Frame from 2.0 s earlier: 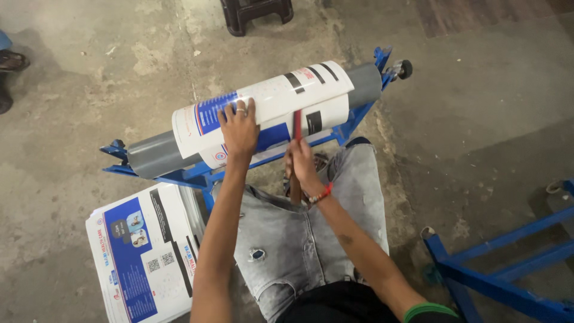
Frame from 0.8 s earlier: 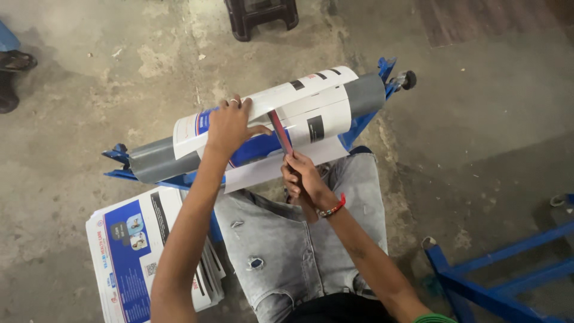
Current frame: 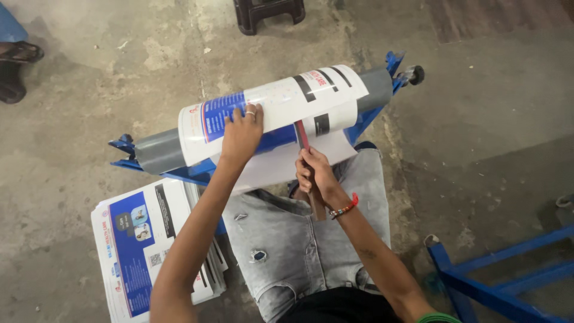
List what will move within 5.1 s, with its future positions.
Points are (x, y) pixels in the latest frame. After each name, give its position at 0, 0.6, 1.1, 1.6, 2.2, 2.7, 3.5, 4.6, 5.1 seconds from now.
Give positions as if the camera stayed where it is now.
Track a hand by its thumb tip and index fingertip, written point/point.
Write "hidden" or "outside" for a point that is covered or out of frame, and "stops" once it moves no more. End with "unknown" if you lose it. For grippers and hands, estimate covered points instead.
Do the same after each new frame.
red knife with wooden handle: (309, 166) (294, 170) (321, 150) (307, 154) (338, 133) (303, 166) (341, 137) (341, 140) (292, 165)
bundle of printed laminated sheets: (273, 104) (269, 107) (268, 107) (269, 103) (263, 107) (265, 107) (263, 109) (264, 113) (259, 111)
roll of printed sheets on grey roller: (271, 121) (268, 124) (266, 124) (267, 123) (265, 130) (264, 126) (262, 127) (265, 132) (259, 130)
left hand: (254, 123)/(255, 105) (263, 130)/(253, 108) (251, 125)/(254, 107) (254, 130)/(256, 105) (249, 121)/(249, 109) (259, 135)/(249, 113) (249, 128)/(251, 108) (252, 124)/(250, 113) (245, 134)/(247, 124)
right hand: (306, 150)/(303, 160) (288, 161)/(288, 170) (319, 137)/(316, 146) (302, 138)/(300, 147) (338, 121)/(333, 129) (299, 146)/(296, 156) (340, 129)/(331, 137) (342, 129)/(333, 137) (285, 154)/(282, 150)

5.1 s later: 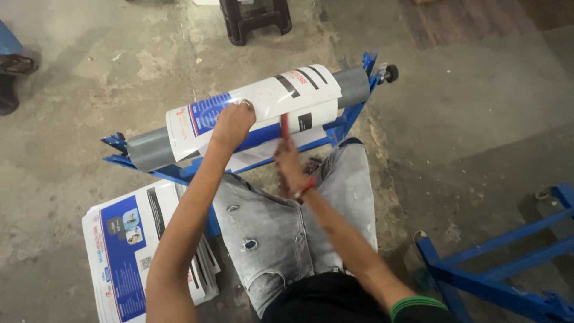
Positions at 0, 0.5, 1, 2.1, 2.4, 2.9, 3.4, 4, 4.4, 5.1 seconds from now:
red knife with wooden handle: (285, 153) (300, 154) (297, 151) (256, 181) (307, 251) (314, 237) stops
bundle of printed laminated sheets: (255, 102) (260, 106) (256, 106) (257, 102) (257, 109) (260, 126) (270, 140) (313, 142) (285, 141) (247, 197)
left hand: (241, 124)/(243, 114) (245, 120)/(247, 105) (245, 118)/(244, 107) (245, 114)/(248, 108) (247, 118)/(248, 113) (256, 151)/(258, 133) (270, 226)/(269, 190) (214, 199)/(240, 180) (233, 210)/(239, 200) (188, 262)/(207, 252)
right hand: (280, 145)/(277, 141) (300, 135)/(297, 145) (297, 133)/(292, 138) (241, 171)/(243, 180) (310, 252)/(311, 243) (352, 90)/(330, 105) (337, 151)/(334, 145) (386, 158)/(380, 152) (304, 216)/(300, 211) (281, 152)/(282, 161)

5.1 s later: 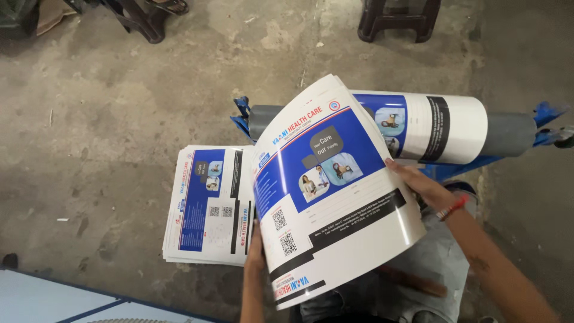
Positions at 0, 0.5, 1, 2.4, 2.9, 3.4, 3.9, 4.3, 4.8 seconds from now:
bundle of printed laminated sheets: (332, 188) (324, 193) (379, 86) (448, 125) (443, 93) (423, 158) (397, 142) (404, 156) (399, 161)
left hand: (255, 222)/(271, 219) (232, 234)/(226, 217) (308, 184)/(304, 185) (402, 196)/(396, 190) (451, 146)/(415, 114) (428, 78)/(408, 45) (310, 83)/(307, 80) (290, 145)/(287, 122) (296, 143)/(284, 133)
right hand: (391, 161)/(385, 169) (410, 155)/(418, 140) (559, 77)/outside (471, 73)/(484, 33) (503, 79)/(509, 70) (468, 196)/(469, 186) (490, 195)/(486, 191) (555, 167)/outside (531, 193)/(555, 175)

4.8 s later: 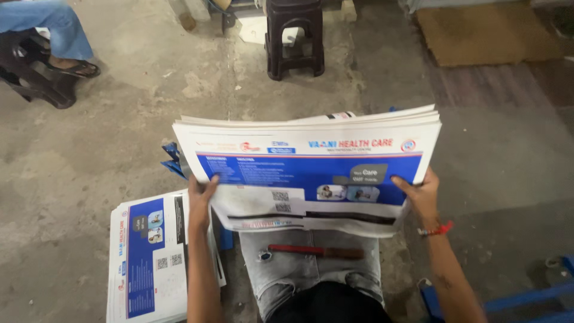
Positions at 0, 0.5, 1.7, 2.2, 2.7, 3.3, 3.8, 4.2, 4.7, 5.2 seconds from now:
red knife with wooden handle: (316, 251) (316, 251) (316, 251) (316, 251) (316, 251) (316, 251) (316, 251) (316, 251) (319, 243) (333, 203)
bundle of printed laminated sheets: (305, 175) (302, 179) (321, 182) (314, 176) (154, 216) (169, 254) (162, 254) (155, 254) (159, 249) (159, 249)
left hand: (218, 179)/(206, 173) (214, 192)/(202, 184) (214, 175)/(193, 157) (234, 212)/(217, 204) (165, 273)/(158, 282) (169, 313)/(163, 320) (163, 308)/(165, 313) (162, 302)/(161, 306) (173, 256)/(166, 258) (283, 122)/(278, 116)
right hand: (397, 177)/(407, 161) (398, 178)/(397, 167) (406, 169)/(406, 159) (380, 197)/(383, 189) (195, 190)/(198, 176) (243, 215)/(244, 209) (345, 216)/(349, 214) (344, 225)/(347, 221) (348, 257)/(351, 239) (339, 226)/(341, 220)

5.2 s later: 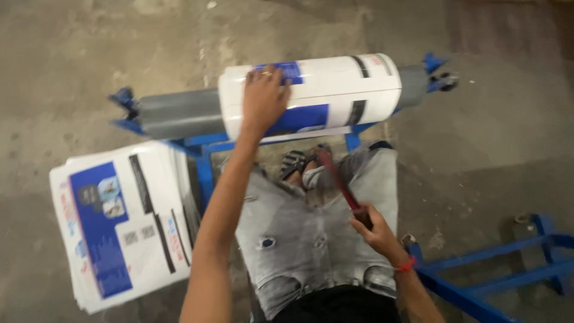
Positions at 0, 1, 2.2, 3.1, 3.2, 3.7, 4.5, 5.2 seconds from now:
red knife with wooden handle: (350, 197) (267, 175) (284, 167) (271, 162) (266, 157) (364, 147) (308, 151) (381, 126)
roll of printed sheets on grey roller: (309, 97) (302, 98) (302, 103) (306, 102) (307, 100) (309, 97) (303, 100) (295, 98)
left hand: (287, 84)/(279, 73) (317, 112)/(300, 66) (294, 88)/(286, 79) (326, 109)/(285, 71) (326, 111)/(286, 70) (320, 118)/(287, 69) (300, 98)/(293, 74) (288, 95)/(287, 70)
right hand: (352, 220)/(352, 210) (264, 161)/(258, 162) (278, 159)/(273, 159) (273, 167)/(266, 153) (266, 165)/(257, 149) (358, 150)/(357, 133) (311, 131)/(305, 128) (380, 121)/(370, 127)

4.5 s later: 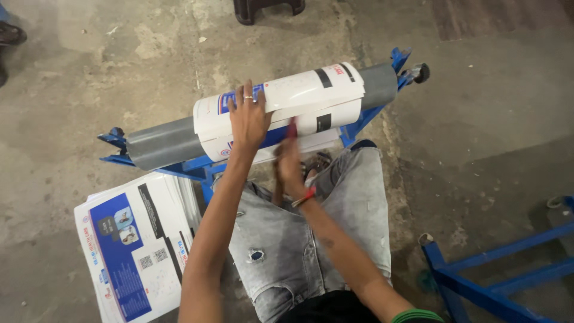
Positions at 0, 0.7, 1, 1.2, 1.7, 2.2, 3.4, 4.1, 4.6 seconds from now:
red knife with wooden handle: (286, 160) (350, 126) (283, 166) (283, 171) (355, 132) (276, 174) (297, 171) (343, 130) (306, 169)
left hand: (270, 111)/(258, 90) (261, 110)/(254, 88) (263, 117)/(256, 92) (272, 126)/(257, 98) (256, 112)/(251, 90) (256, 119)/(253, 96) (258, 128)/(253, 103) (251, 102)/(245, 87) (254, 127)/(247, 104)
right hand: (286, 140)/(282, 138) (351, 121)/(343, 128) (281, 148)/(276, 145) (280, 150)/(275, 158) (355, 123)/(349, 132) (273, 158)/(269, 163) (292, 152)/(289, 163) (342, 126)/(332, 134) (299, 147)/(295, 157)

